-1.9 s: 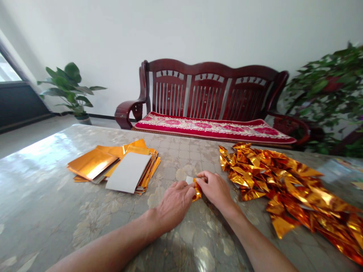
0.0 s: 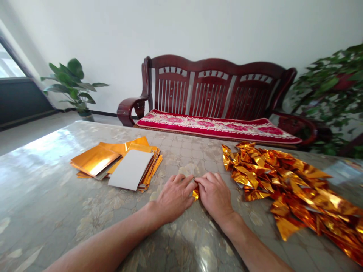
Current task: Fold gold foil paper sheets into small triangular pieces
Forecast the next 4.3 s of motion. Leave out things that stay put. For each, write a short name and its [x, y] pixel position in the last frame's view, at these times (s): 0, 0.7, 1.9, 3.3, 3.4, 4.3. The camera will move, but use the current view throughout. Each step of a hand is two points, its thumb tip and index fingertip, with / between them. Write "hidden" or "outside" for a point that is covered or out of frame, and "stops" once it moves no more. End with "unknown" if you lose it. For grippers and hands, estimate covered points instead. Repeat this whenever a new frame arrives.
partly folded gold foil sheet: [195, 191] [195, 191] [196, 189] [189, 180] [189, 180] [193, 185]
left hand: [194, 195]/[198, 186] [194, 195]/[197, 186] [191, 193]/[196, 179] [193, 201]/[194, 184] [193, 201]/[194, 185] [188, 185]/[190, 188]
right hand: [200, 182]/[195, 181] [201, 184]/[196, 184] [212, 186]/[196, 183] [202, 187]/[194, 187] [202, 188]/[194, 188] [198, 183]/[195, 173]

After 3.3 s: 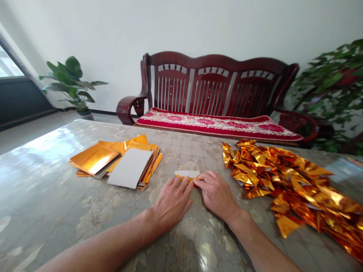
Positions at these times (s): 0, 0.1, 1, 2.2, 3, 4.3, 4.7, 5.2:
left hand: [192, 199]/[194, 182] [193, 199]/[194, 183] [188, 183]/[190, 186] [186, 185]/[187, 177] [188, 197]/[194, 194] [189, 198]/[195, 195] [189, 199]/[195, 195] [191, 197]/[198, 192]
right hand: [202, 185]/[194, 185] [202, 186]/[194, 186] [198, 181]/[194, 171] [200, 185]/[196, 174] [199, 186]/[200, 187] [202, 183]/[200, 183] [200, 181]/[201, 183] [203, 180]/[203, 182]

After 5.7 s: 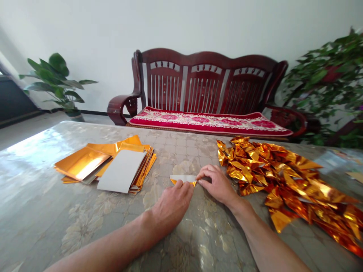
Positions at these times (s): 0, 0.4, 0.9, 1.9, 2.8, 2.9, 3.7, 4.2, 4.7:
partly folded gold foil sheet: [184, 181] [184, 181] [184, 181] [185, 183] [185, 187] [185, 187] [184, 187] [185, 189] [185, 191]
left hand: [186, 198]/[191, 194] [186, 198]/[191, 194] [186, 198]/[192, 191] [179, 184]/[181, 172] [178, 182]/[177, 181] [178, 181]/[177, 184] [177, 189]/[174, 193] [178, 188]/[173, 184] [178, 186]/[175, 188]
right hand: [201, 179]/[197, 180] [199, 179]/[199, 181] [199, 179]/[199, 179] [193, 181]/[189, 171] [194, 182]/[193, 182] [193, 182]/[193, 183] [192, 185]/[193, 188] [191, 185]/[194, 184] [193, 187]/[194, 186]

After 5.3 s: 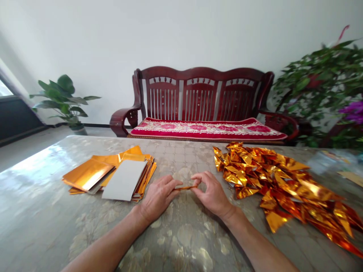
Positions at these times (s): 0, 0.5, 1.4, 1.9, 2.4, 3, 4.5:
left hand: [179, 190]/[182, 185] [179, 187]/[180, 192] [178, 188]/[180, 185] [179, 187]/[175, 175] [178, 188]/[179, 180] [181, 188]/[177, 189] [179, 186]/[179, 187]
right hand: [196, 187]/[192, 179] [193, 187]/[189, 176] [196, 182]/[195, 171] [197, 180]/[195, 172] [187, 189]/[183, 187] [191, 186]/[186, 184] [191, 183]/[189, 186]

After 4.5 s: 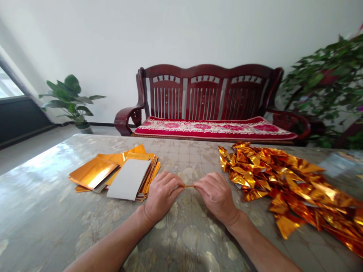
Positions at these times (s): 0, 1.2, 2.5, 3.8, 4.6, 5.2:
partly folded gold foil sheet: [189, 187] [191, 182] [187, 197] [186, 201] [183, 204] [181, 203]
left hand: [184, 187]/[184, 187] [181, 185]/[182, 187] [186, 184]/[185, 189] [186, 184]/[188, 188] [185, 183]/[184, 190] [186, 178]/[181, 189]
right hand: [197, 184]/[195, 187] [203, 182]/[198, 173] [190, 188]/[188, 179] [192, 186]/[189, 183] [192, 188]/[186, 186] [190, 193]/[183, 182]

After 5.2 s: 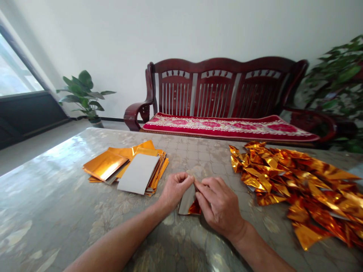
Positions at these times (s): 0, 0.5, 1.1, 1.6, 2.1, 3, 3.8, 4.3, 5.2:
partly folded gold foil sheet: [191, 202] [189, 202] [192, 203] [190, 203] [207, 170] [203, 176] [200, 170] [197, 180] [194, 179]
left hand: [196, 177]/[190, 187] [194, 178]/[188, 188] [192, 183]/[192, 189] [199, 182]/[195, 185] [198, 189]/[201, 178] [197, 182]/[200, 183] [196, 179]/[196, 180] [195, 185]/[194, 190] [190, 185]/[191, 188]
right hand: [200, 192]/[193, 181] [201, 190]/[192, 189] [198, 185]/[199, 194] [197, 188]/[201, 194] [218, 171]/[218, 175] [210, 177]/[209, 179] [208, 178]/[208, 183] [204, 185]/[207, 188] [204, 186]/[204, 188]

